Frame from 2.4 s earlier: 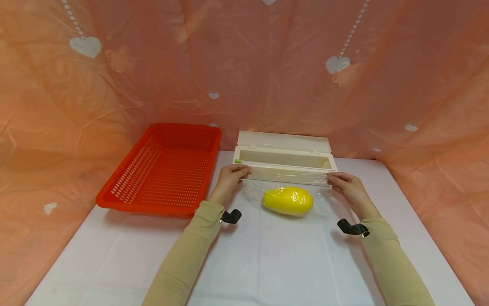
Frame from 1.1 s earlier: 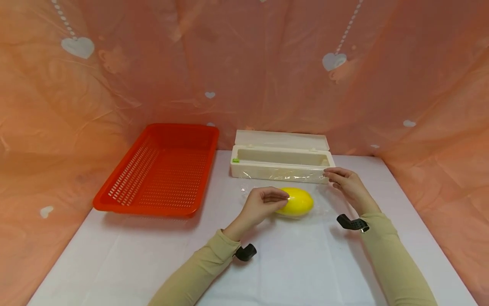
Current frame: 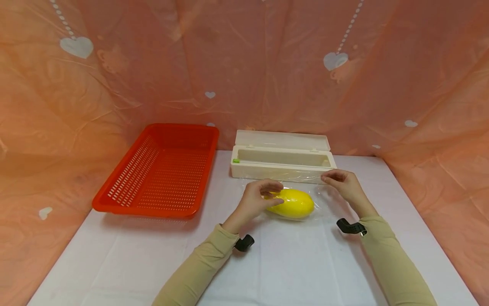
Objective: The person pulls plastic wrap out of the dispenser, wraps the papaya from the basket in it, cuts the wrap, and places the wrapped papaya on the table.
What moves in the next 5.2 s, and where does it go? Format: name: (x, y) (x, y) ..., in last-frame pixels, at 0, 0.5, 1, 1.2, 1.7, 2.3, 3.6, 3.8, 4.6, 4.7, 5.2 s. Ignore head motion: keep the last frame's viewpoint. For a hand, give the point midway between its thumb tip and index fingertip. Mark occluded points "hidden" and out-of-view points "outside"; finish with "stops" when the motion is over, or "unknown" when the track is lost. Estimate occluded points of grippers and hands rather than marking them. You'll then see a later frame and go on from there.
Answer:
yellow papaya: (290, 203) (289, 202) (289, 201) (290, 200) (290, 200) (289, 201) (288, 200) (288, 201) (285, 201) (285, 202) (270, 205)
clear plastic wrap sheet: (288, 196) (288, 195) (287, 199) (287, 200) (288, 201) (287, 202) (283, 201) (282, 202) (282, 202) (283, 204) (270, 209)
left hand: (281, 196) (283, 198) (282, 196) (282, 197) (282, 197) (281, 196) (247, 202) (245, 206) (272, 204) (272, 202) (262, 199)
right hand: (320, 177) (320, 169) (320, 188) (322, 202) (317, 211) (300, 195) (298, 198) (298, 198) (291, 201) (288, 202) (279, 206)

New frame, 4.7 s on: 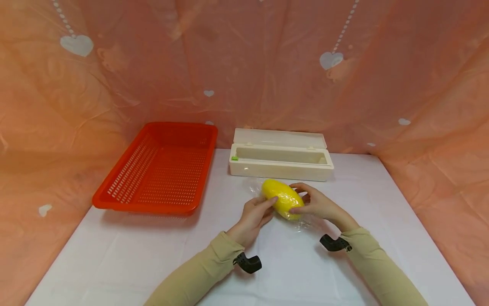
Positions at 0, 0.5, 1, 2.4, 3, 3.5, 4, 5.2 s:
yellow papaya: (283, 199) (268, 202) stops
clear plastic wrap sheet: (281, 201) (268, 206) (267, 207) (268, 200) (268, 199) (268, 198) (268, 200) (269, 203)
left hand: (270, 199) (260, 196) (258, 196) (261, 195) (261, 195) (261, 197) (260, 198) (253, 180)
right hand: (286, 199) (277, 203) (286, 204) (263, 228) (264, 207) (266, 197) (266, 197) (276, 203)

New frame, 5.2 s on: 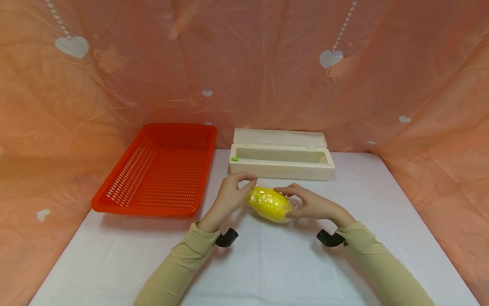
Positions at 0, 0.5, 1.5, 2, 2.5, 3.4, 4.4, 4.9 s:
left hand: (254, 180) (252, 189) (256, 193) stops
right hand: (277, 203) (279, 194) (277, 189) (264, 219) (254, 230) (264, 206) (269, 194) (270, 194)

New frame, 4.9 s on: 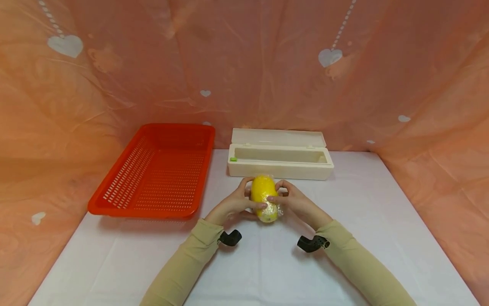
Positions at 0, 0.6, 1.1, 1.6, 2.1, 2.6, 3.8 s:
right hand: (269, 195) (273, 188) (269, 195) (271, 193) (270, 190) (274, 189) (276, 188)

